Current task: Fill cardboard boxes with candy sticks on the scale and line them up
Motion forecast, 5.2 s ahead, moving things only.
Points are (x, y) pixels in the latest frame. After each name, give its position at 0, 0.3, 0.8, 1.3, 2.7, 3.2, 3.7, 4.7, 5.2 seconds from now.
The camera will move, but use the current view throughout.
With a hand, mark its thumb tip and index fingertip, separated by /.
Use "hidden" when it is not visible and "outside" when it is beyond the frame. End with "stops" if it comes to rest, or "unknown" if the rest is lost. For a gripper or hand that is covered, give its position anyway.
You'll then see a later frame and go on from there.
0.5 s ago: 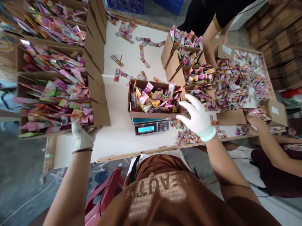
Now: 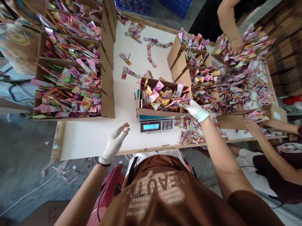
open cardboard box of candy sticks: (163, 99) (146, 114) (108, 150) (89, 146) (85, 122) (81, 114) stops
open cardboard box of candy sticks: (204, 97) (204, 97) (204, 97) (204, 97) (198, 87) (165, 94) (167, 93) stops
left hand: (123, 125)/(126, 123) (110, 131)/(120, 124) (81, 163)/(90, 156) (64, 162)/(80, 152) (83, 119)/(90, 108) (64, 127)/(79, 121) (133, 109)/(127, 100) (166, 99)/(161, 79) unknown
right hand: (178, 103)/(178, 103) (171, 119)/(176, 119) (135, 140)/(135, 144) (118, 144)/(117, 129) (205, 104)/(202, 104) (184, 105)/(184, 96) (193, 106)/(192, 105) (192, 121)/(194, 119) (194, 113)/(195, 112)

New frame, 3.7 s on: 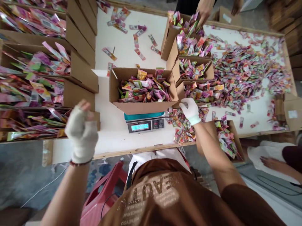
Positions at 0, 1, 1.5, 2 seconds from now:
large handful of candy sticks: hidden hidden (189, 110) (177, 92)
left hand: (96, 117)/(90, 107) (140, 101)/(133, 76) unknown
right hand: (182, 104)/(181, 102) (185, 119)/(188, 116) (186, 111)/(188, 109) (173, 97)/(170, 92)

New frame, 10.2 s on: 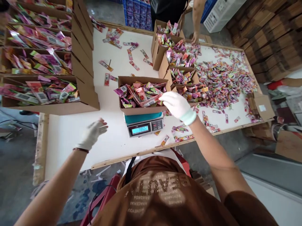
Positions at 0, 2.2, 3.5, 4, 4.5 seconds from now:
open cardboard box of candy sticks: (143, 95) hidden (59, 118) stops
open cardboard box of candy sticks: (188, 95) (147, 98) (150, 97) (115, 128) (79, 158)
right hand: (163, 101)/(157, 99) (151, 111)/(150, 111) unknown

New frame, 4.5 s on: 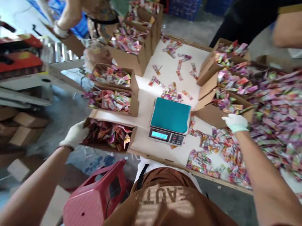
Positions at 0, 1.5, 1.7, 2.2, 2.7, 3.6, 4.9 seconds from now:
open cardboard box of candy sticks: (109, 135) (105, 133) (105, 133) (111, 109) (111, 106) (109, 108) (109, 108)
open cardboard box of candy sticks: (224, 108) (178, 112) stops
few wrapped candy sticks: hidden (197, 121) (220, 107) (184, 110) hidden hidden hidden
small bunch of candy sticks: hidden hidden hidden hidden hidden (228, 119) (285, 134)
left hand: (94, 124)/(94, 125) (142, 144)/(140, 115) (119, 143)/(122, 122) (126, 113)/(130, 106) (128, 115)/(128, 107) (136, 132)/(137, 124) (144, 125)/(141, 106)
right hand: (224, 117)/(226, 120) (189, 122)/(181, 112) (213, 109)/(209, 101) (178, 112)/(180, 110) (235, 144)/(255, 127) (227, 111)/(224, 109) (257, 136)/(261, 131)

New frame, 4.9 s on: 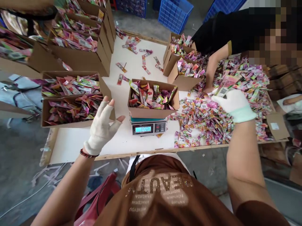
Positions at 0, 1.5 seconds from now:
left hand: (123, 118)/(114, 100) (134, 102)/(135, 89)
right hand: (209, 99)/(210, 95) (221, 113)/(225, 100)

